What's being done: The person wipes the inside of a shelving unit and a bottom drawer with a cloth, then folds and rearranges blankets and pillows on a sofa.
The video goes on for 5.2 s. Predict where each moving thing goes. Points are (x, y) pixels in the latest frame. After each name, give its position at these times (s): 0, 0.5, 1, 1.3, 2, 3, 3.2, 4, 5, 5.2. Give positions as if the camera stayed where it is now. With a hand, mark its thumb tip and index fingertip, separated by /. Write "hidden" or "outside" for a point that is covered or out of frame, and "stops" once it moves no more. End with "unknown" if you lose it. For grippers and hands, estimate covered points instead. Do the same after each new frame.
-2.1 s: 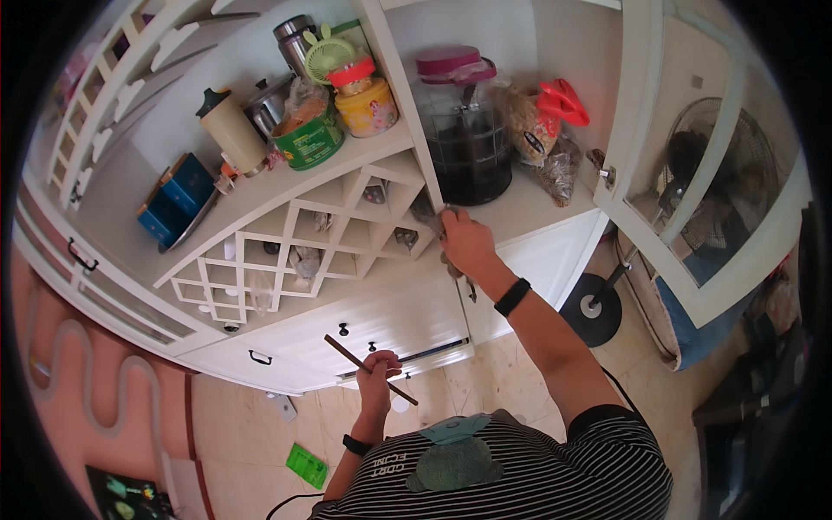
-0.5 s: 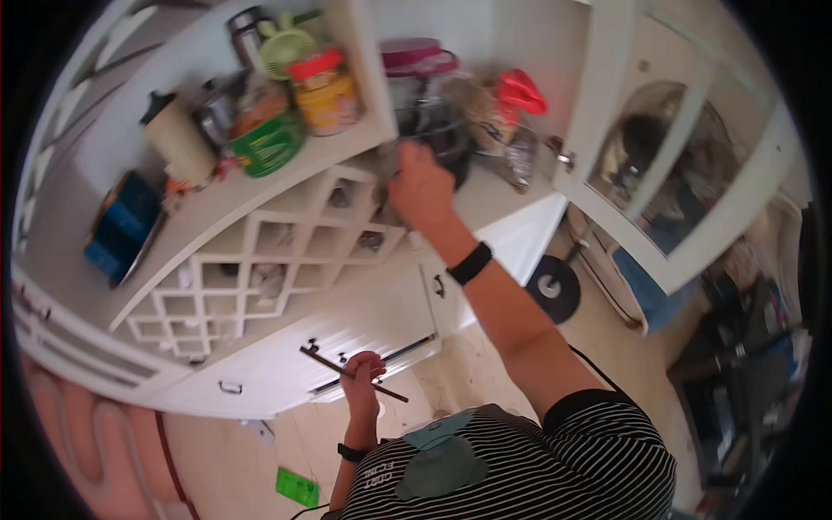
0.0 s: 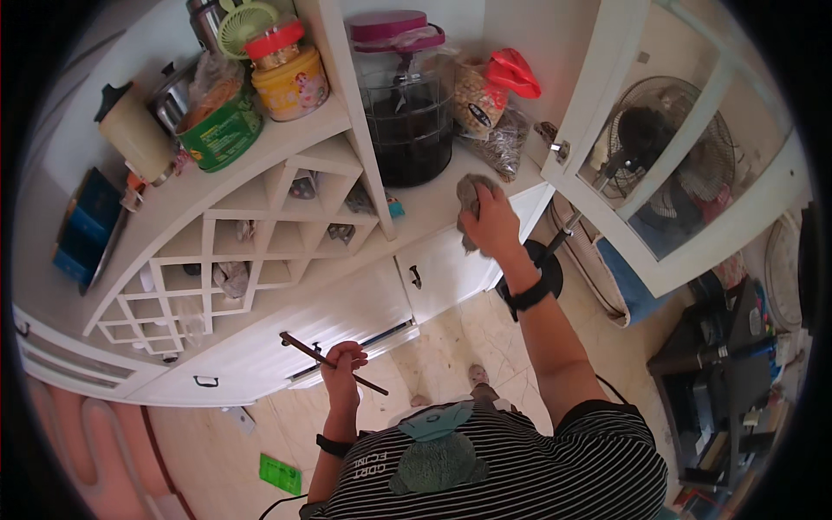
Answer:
grey cleaning cloth: (472, 199) (451, 202) (447, 224) (481, 247) (553, 372) (412, 368) (360, 384) (295, 389) (363, 360) (394, 345)
thin brown stick: (334, 364) (396, 348) (414, 391) (413, 418) (433, 476) (431, 429) (421, 427) (410, 424) (415, 414) (414, 413)
white drawer with black knob: (360, 351) (360, 351) (360, 351) (360, 351) (360, 351) (360, 351) (360, 351) (349, 364) (336, 368) (332, 372)
left hand: (348, 353)/(354, 346) (406, 338)/(414, 330) (422, 379)/(425, 366) (421, 405)/(422, 392) (438, 466)/(438, 456) (425, 422)/(430, 417) (418, 419)/(422, 414) (409, 416)/(412, 411) (415, 405)/(418, 401) (414, 404)/(418, 400)
right hand: (465, 212)/(477, 187) (452, 225)/(442, 206) (456, 245)/(443, 237) (485, 254)/(475, 248) (549, 369)/(546, 361) (427, 369)/(412, 368) (374, 383)/(361, 384) (304, 388)/(298, 387) (376, 363)/(367, 362) (406, 347)/(395, 346)

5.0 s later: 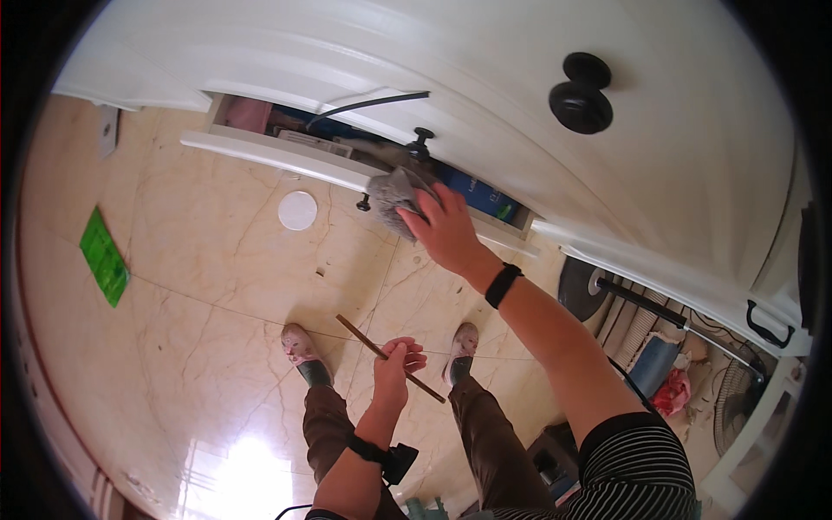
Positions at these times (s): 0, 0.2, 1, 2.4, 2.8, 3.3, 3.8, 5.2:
grey cleaning cloth: (399, 198) (470, 225) (348, 176) (237, 158) (395, 210) (434, 238) (405, 217) (532, 265)
thin brown stick: (390, 359) (390, 357) (401, 340) (220, 225) (232, 212) (265, 206) (304, 194) (300, 196)
white drawer with black knob: (358, 175) (347, 182) (347, 182) (347, 182) (347, 182) (376, 199) (388, 198) (400, 213)
left hand: (402, 345)/(412, 341) (404, 343)/(413, 340) (412, 316)/(421, 296) (203, 203)/(222, 175) (208, 196)/(222, 169) (244, 177)/(253, 158) (292, 172)/(310, 167) (303, 171)/(297, 176)
right hand: (417, 224)/(405, 210) (483, 248)/(473, 231) (351, 200)/(351, 163) (244, 172)/(251, 161) (393, 217)/(399, 199) (441, 240)/(445, 226) (406, 224)/(412, 205) (543, 262)/(548, 249)

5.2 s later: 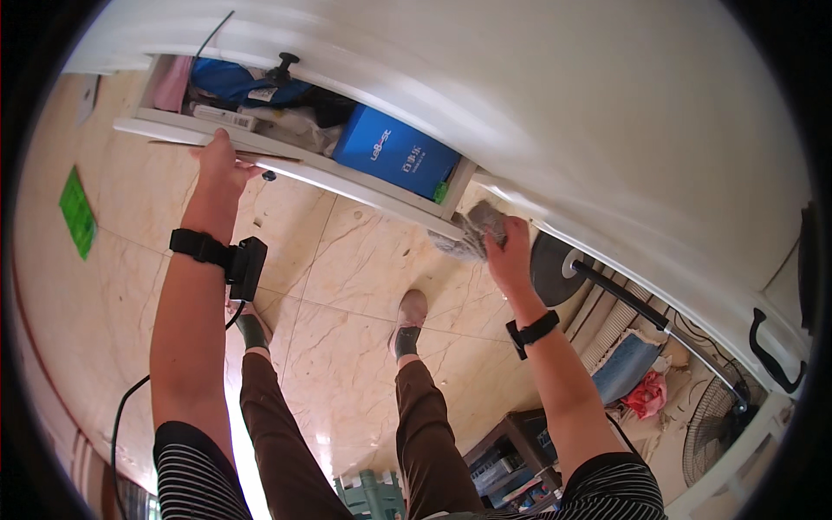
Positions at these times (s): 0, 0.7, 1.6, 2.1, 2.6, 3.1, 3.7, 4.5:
grey cleaning cloth: (472, 230) (464, 183) (452, 206) (449, 189) (465, 167) (415, 218) (465, 254) (512, 207)
thin brown stick: (224, 151) (221, 150) (215, 153) (220, 153) (223, 156) (218, 158) (229, 161) (290, 343)
white drawer with black knob: (286, 161) (282, 161) (275, 166) (281, 163) (283, 168) (282, 171) (288, 168) (314, 112)
left hand: (223, 127)/(225, 132) (219, 124)/(224, 126) (216, 129)/(220, 132) (222, 127)/(224, 132) (225, 131)/(221, 139) (217, 133)/(219, 140) (222, 135)/(226, 142) (295, 323)/(308, 324)
right hand: (485, 229)/(494, 214) (467, 191)/(470, 176) (468, 216)/(466, 199) (462, 196)/(463, 183) (475, 172)/(485, 157) (418, 241)/(423, 212) (469, 258)/(481, 242) (553, 224)/(544, 209)

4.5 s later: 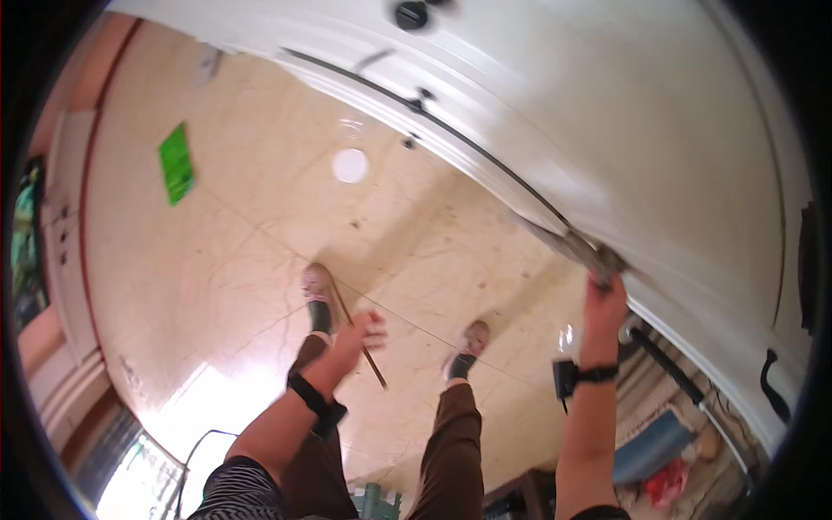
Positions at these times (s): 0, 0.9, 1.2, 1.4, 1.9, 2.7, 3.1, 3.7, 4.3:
grey cleaning cloth: (582, 251) outside outside outside outside outside outside outside outside
thin brown stick: (356, 330) (345, 378) (361, 474) outside outside outside (584, 510) (605, 514) outside
left hand: (368, 313)/(378, 318) (362, 465)/(384, 457) outside outside outside outside (581, 508)/(578, 503) (601, 500)/(597, 500) outside/(615, 519)
right hand: (616, 272)/(610, 257) outside outside/(437, 508) (414, 506)/(408, 493) outside outside outside outside outside

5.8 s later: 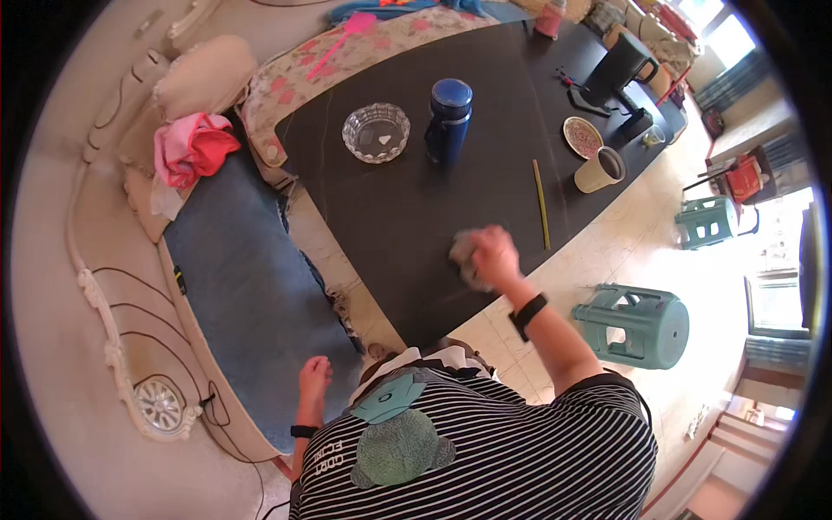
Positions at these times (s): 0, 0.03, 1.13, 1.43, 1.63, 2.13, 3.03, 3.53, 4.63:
grey cleaning cloth: (473, 260) (481, 243) (401, 261) (505, 278) (493, 280) hidden hidden hidden hidden
beige floral ruffled pillow: (205, 78) (205, 78) (205, 78) (205, 78) (205, 78) (205, 78) (205, 78) (205, 78) (249, 65)
white charging cable: hidden hidden hidden hidden hidden (146, 77) (146, 77) (146, 77) (127, 113)
left hand: (323, 360)/(327, 360) (323, 360)/(327, 360) (323, 356)/(327, 358) (306, 379)/(309, 382) (287, 356)/(291, 360) (259, 316)/(263, 317) (199, 209)/(203, 210) (162, 128)/(165, 130) (127, 109)/(129, 111)
right hand: (479, 251)/(472, 237) (489, 235)/(482, 222) (411, 263)/(400, 257) (506, 279)/(508, 277) (491, 259)/(484, 245) (322, 215)/(311, 201) (224, 121)/(213, 111) (169, 89)/(157, 88) (220, 6)/(224, 4)

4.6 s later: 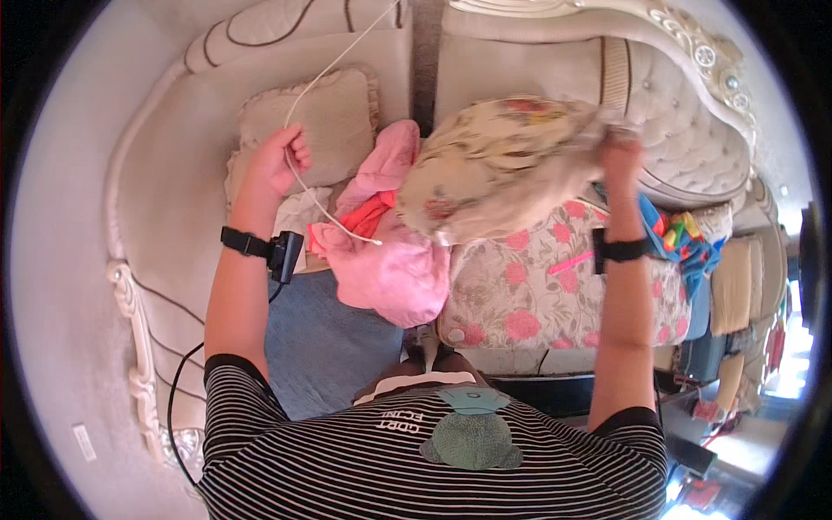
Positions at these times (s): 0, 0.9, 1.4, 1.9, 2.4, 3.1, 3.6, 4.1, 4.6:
beige floral ruffled pillow: (501, 166) (599, 232) stops
white charging cable: (291, 117) (524, 84) (456, 108) (393, 137) stops
pink and coral blanket: (387, 247) (387, 247) (393, 235) (377, 249) (292, 311) (291, 360) (287, 373) (276, 437) (252, 459)
left hand: (297, 124)/(298, 132) (573, 119)/(573, 122) (393, 282)/(384, 280) (350, 277)/(348, 283) (170, 424)/(164, 407) (174, 477)/(164, 467) (142, 498)/(135, 484) unknown
right hand: (599, 128)/(603, 127) (563, 195)/(570, 154) (673, 198)/(679, 185) (423, 320)/(419, 290) (392, 313)/(392, 296) (395, 310)/(384, 281) (369, 382)/(380, 378) (333, 350)/(322, 360) (242, 375)/(228, 371)

